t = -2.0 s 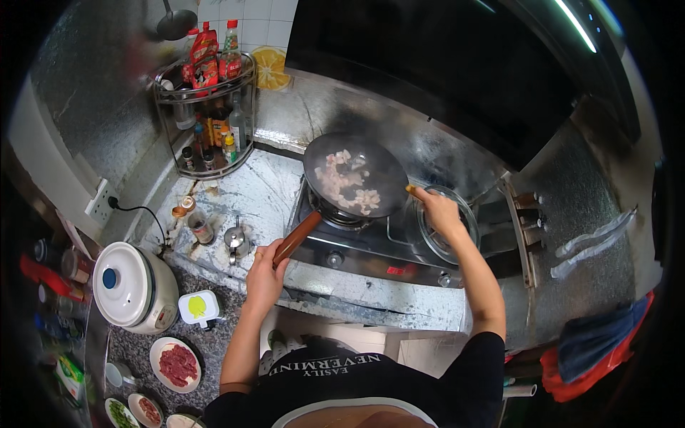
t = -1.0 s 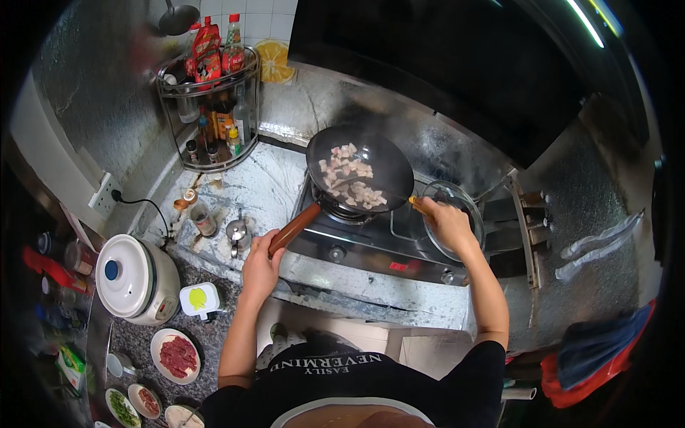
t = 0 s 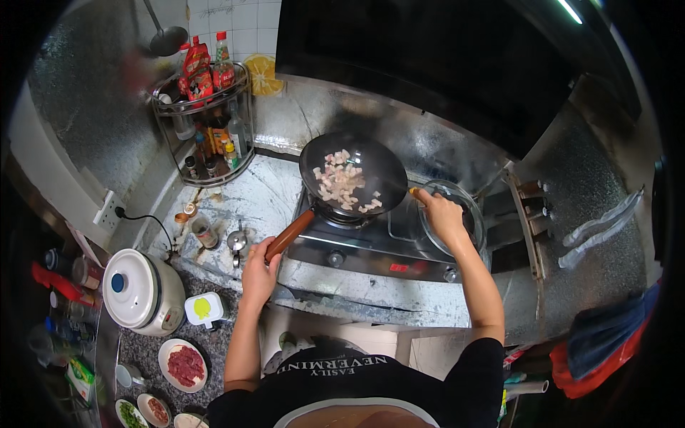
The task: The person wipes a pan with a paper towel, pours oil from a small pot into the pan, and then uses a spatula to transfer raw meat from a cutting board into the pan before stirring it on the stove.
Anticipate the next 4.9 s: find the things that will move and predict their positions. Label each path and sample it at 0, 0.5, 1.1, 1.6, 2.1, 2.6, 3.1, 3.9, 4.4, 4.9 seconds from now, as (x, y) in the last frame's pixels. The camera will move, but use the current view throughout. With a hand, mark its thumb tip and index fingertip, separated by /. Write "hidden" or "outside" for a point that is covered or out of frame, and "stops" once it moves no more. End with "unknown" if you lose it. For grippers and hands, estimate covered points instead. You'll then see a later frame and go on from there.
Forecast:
metal spatula with yellow handle: (398, 186) (384, 198) (407, 199) (389, 193) (423, 206) (404, 193) (413, 209) (386, 222) stops
left hand: (277, 256)/(272, 239) (277, 257)/(272, 241) (278, 257)/(273, 240) (278, 256)/(274, 240) (276, 257)/(270, 240) (307, 314)/(299, 301) (297, 362)/(296, 371) (314, 418)/(317, 417) outside outside
right hand: (427, 206)/(420, 193) (416, 221)/(412, 205) (438, 221)/(427, 209) (407, 216)/(406, 204) (470, 230)/(462, 211) (433, 215)/(423, 202) (444, 241)/(444, 221) (371, 363)/(366, 359) (362, 373)/(362, 371) (345, 383)/(346, 380)

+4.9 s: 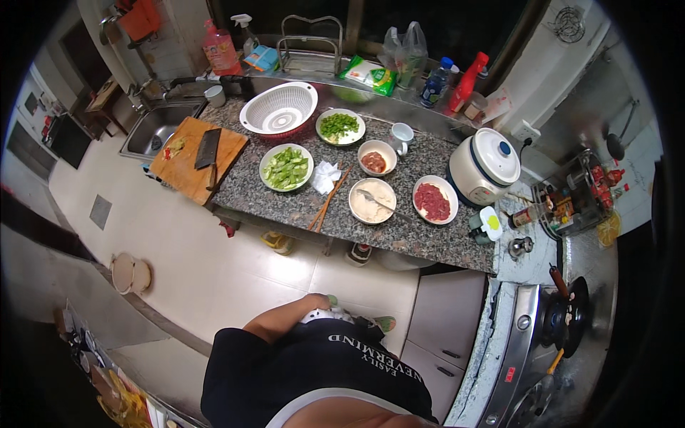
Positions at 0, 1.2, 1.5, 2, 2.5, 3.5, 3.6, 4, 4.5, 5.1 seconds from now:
metal spatula with yellow handle: (564, 341) (564, 341) (564, 341) (584, 336) (588, 344) (589, 333) (590, 335) (599, 320) (593, 322) (591, 336)
left hand: (334, 310)/(327, 309) (328, 307)/(325, 306) (356, 314)/(348, 308) (392, 317)/(386, 309) (404, 305)/(400, 297) (408, 301)/(404, 293) stops
right hand: (384, 349)/(384, 350) (461, 386)/(457, 384) (538, 394)/(550, 387) (579, 347)/(580, 347) (611, 342)/(603, 346) (606, 345)/(602, 344) (608, 345)/(604, 345) (609, 323)/(605, 325) (607, 332)/(605, 332) (610, 343)/(606, 342)

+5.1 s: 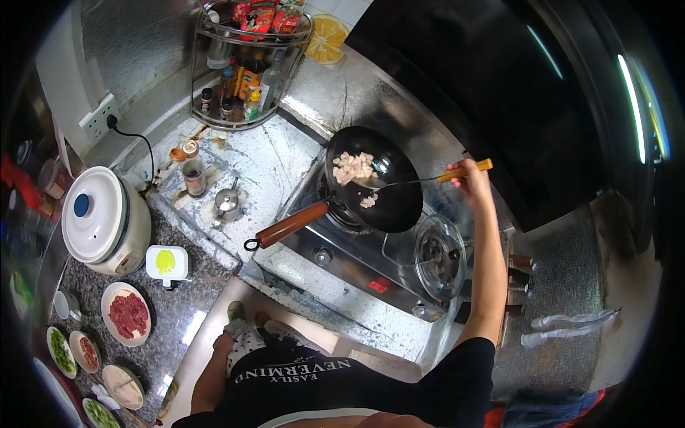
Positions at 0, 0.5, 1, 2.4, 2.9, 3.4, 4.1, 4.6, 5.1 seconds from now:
metal spatula with yellow handle: (425, 180) (444, 195) (433, 181) (424, 176) (425, 162) (446, 190) (422, 178) (417, 159) (437, 186)
right hand: (466, 160)/(458, 165) (481, 166)/(475, 174) (468, 158)/(462, 164) (458, 150)/(452, 157) (456, 143)/(446, 147) (478, 153)/(473, 164) (460, 160)/(453, 164) (442, 138)/(437, 144) (475, 149)/(469, 160)

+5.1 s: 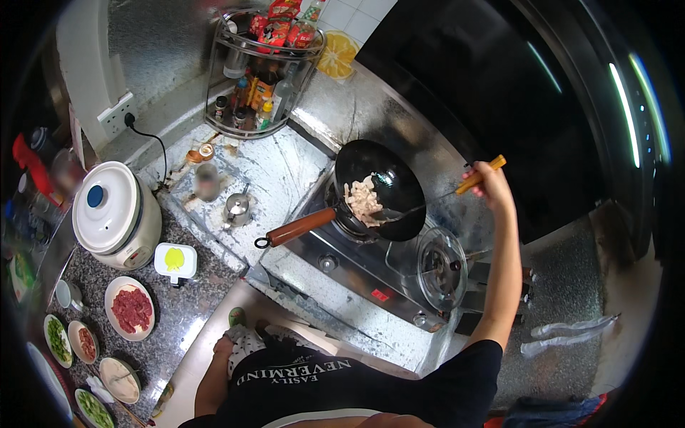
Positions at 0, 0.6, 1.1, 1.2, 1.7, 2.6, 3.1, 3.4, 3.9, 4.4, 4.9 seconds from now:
metal spatula with yellow handle: (441, 198) (443, 192) (426, 167) (420, 177) (435, 193) (423, 162) (450, 206) (430, 178) (448, 209) (447, 189) (388, 198)
right hand: (477, 163)/(471, 173) (473, 159)/(467, 167) (462, 152)/(454, 157) (455, 162)/(448, 166) (463, 158)/(458, 169) (460, 149)/(453, 152) (476, 169)/(472, 179) (464, 159)/(457, 164) (477, 171)/(473, 182) (475, 162)/(469, 168) (407, 228)/(405, 221)

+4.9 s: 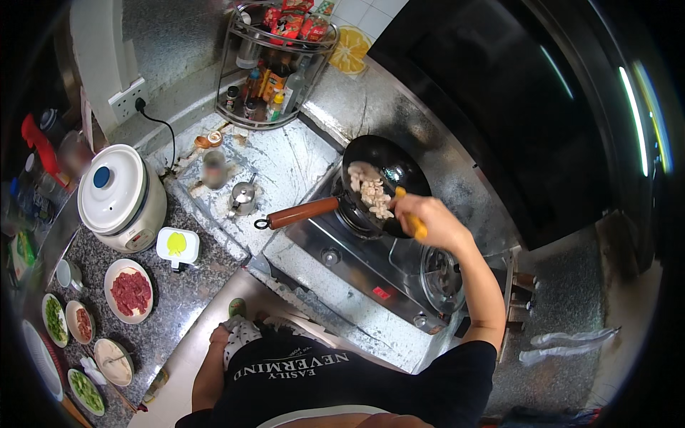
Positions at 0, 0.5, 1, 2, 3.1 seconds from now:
metal spatula with yellow handle: (393, 193) (408, 206) (408, 220) (400, 228) (406, 240)
left hand: (234, 330)/(223, 328) (237, 329)/(225, 326) (235, 331)/(224, 327) (238, 332)/(228, 329) (250, 400)/(248, 402)
right hand: (410, 223)/(409, 216) (423, 237)/(422, 231) (425, 256)/(422, 251) (411, 278)/(406, 270) (287, 348)/(285, 345)

